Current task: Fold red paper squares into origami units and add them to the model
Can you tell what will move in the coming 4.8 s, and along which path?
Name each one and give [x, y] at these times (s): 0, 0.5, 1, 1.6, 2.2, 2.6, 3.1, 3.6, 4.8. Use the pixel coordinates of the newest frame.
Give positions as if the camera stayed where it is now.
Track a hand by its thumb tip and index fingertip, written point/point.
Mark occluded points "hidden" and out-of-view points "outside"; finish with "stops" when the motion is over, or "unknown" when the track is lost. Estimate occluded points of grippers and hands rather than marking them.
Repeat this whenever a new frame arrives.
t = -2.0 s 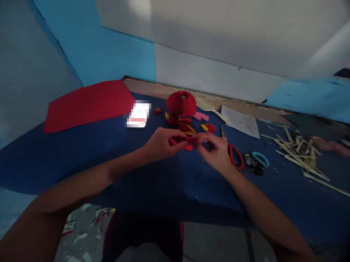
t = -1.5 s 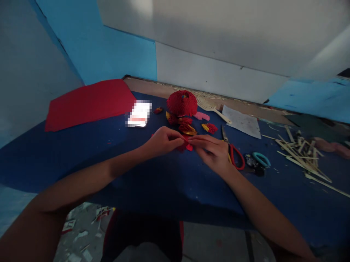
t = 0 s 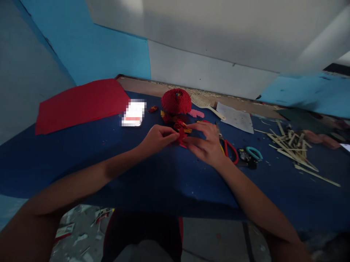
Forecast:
left hand: [180, 135]/[180, 141] [183, 140]/[183, 142] [182, 136]/[182, 140] [180, 138]/[179, 141] [185, 140]/[185, 146] [182, 140]/[181, 142] [181, 140]/[182, 141] [184, 142]/[184, 142] [181, 142]/[182, 146]
right hand: [187, 143]/[185, 141] [187, 137]/[186, 138] [187, 135]/[197, 130] [184, 138]/[182, 133] [190, 141]/[187, 141] [189, 134]/[187, 135] [188, 140]/[188, 136] [189, 139]/[187, 137] [186, 143]/[181, 142]

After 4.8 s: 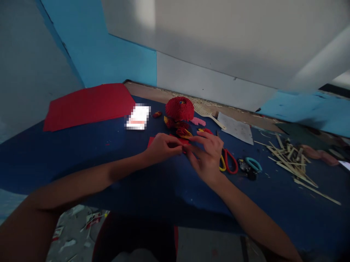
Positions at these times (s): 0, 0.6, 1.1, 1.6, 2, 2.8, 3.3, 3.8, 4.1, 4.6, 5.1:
small folded red paper piece: [184, 148] [179, 139] [182, 146] [184, 141] [188, 142] [185, 146] [185, 147] [185, 144] [183, 145] [182, 140] [184, 145]
left hand: [183, 148]/[184, 151] [178, 138]/[181, 140] [179, 146]/[180, 149] [183, 141]/[183, 142] [185, 145]/[185, 145] [184, 148]/[185, 149] [184, 150]/[185, 149] [179, 146]/[182, 147] [181, 146]/[183, 147] [181, 141]/[183, 145] [181, 144]/[182, 150]
right hand: [188, 148]/[184, 147] [183, 150]/[178, 139] [184, 148]/[184, 146] [187, 145]/[191, 138] [191, 141]/[191, 141] [188, 148]/[190, 143] [187, 149]/[187, 142] [186, 147]/[187, 140] [185, 147]/[184, 147] [189, 150]/[180, 144] [186, 151]/[184, 147]

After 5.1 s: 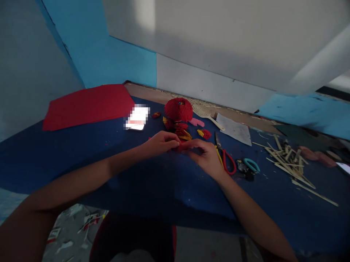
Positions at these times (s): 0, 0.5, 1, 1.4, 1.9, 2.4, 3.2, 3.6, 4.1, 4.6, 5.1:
small folded red paper piece: [182, 145] [183, 143] [183, 143] [184, 156] stops
red paper square: hidden hidden hidden [153, 141] [153, 141] [151, 139] [173, 139] [179, 141] [181, 139] stops
left hand: [179, 144]/[180, 150] [183, 144]/[180, 149] [175, 143]/[183, 142] [157, 147]/[160, 140] [152, 143]/[149, 138] [149, 143]/[157, 134] [179, 142]/[176, 137] [177, 137]/[177, 140] [182, 144]/[180, 140] stops
right hand: [184, 151]/[181, 147] [187, 147]/[185, 146] [186, 147]/[186, 145] [191, 148]/[190, 147] [197, 137]/[196, 137] [194, 139]/[193, 140] [186, 151]/[180, 147] [185, 147]/[185, 147] [186, 147]/[187, 144] [186, 145]/[188, 144] [184, 144]/[188, 144]

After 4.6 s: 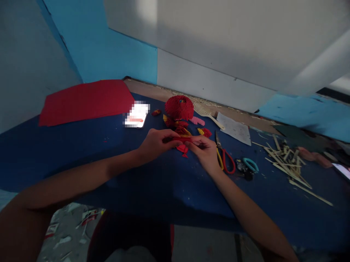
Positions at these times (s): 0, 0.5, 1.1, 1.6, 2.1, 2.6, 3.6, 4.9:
red paper square: [183, 139] [184, 140] [182, 145] [183, 143] [182, 146] [185, 144] stops
left hand: [183, 143]/[181, 139] [182, 142]/[180, 140] [181, 153]/[176, 154] [183, 145]/[184, 146] [177, 149]/[183, 149] [182, 146]/[184, 144] [181, 147]/[181, 149] [179, 146]/[178, 146]
right hand: [186, 144]/[189, 143] [185, 143]/[189, 143] [187, 145]/[198, 132] [188, 149]/[183, 149] [183, 151]/[182, 151] [186, 148]/[186, 144] [185, 149]/[184, 147] [187, 146]/[187, 138]

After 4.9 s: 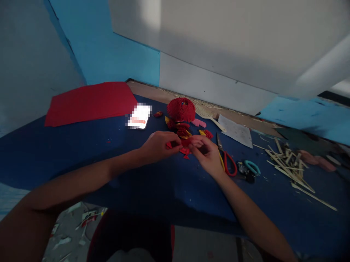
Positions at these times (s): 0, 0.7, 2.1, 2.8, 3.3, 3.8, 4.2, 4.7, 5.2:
red paper square: [185, 144] [182, 145] [181, 147] [181, 146] [180, 156] [182, 142] stops
left hand: [181, 147]/[180, 148] [178, 149]/[176, 149] [180, 148]/[182, 154] [177, 146]/[178, 153] [176, 162]/[175, 168] [180, 143]/[181, 149] [182, 146]/[180, 152] stops
right hand: [189, 147]/[189, 140] [186, 148]/[186, 148] [191, 153]/[182, 150] [184, 150]/[183, 146] [184, 160]/[177, 153] [186, 151]/[182, 149] [184, 145]/[186, 146] [185, 145]/[188, 145] [186, 144]/[190, 143]

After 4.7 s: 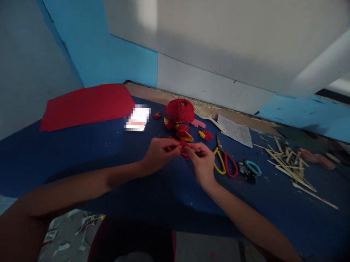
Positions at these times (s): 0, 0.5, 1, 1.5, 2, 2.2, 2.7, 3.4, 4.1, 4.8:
red paper square: [184, 147] [183, 146] [183, 147] [188, 160] [181, 173] [186, 148] [183, 150] [181, 149] [181, 151] [181, 152]
left hand: [181, 147]/[181, 151] [181, 148]/[180, 152] [179, 149]/[177, 155] [187, 155]/[183, 162] [178, 173]/[177, 175] [178, 150]/[179, 153] [180, 154]/[180, 157] [182, 150]/[181, 152] [180, 150]/[179, 155] [178, 155]/[179, 156]
right hand: [185, 147]/[187, 147] [185, 146]/[189, 145] [187, 145]/[182, 144] [189, 162]/[191, 168] [185, 175]/[182, 179] [191, 151]/[188, 143] [186, 149]/[183, 149] [181, 154]/[181, 149] [182, 151]/[182, 152] [183, 152]/[181, 154]

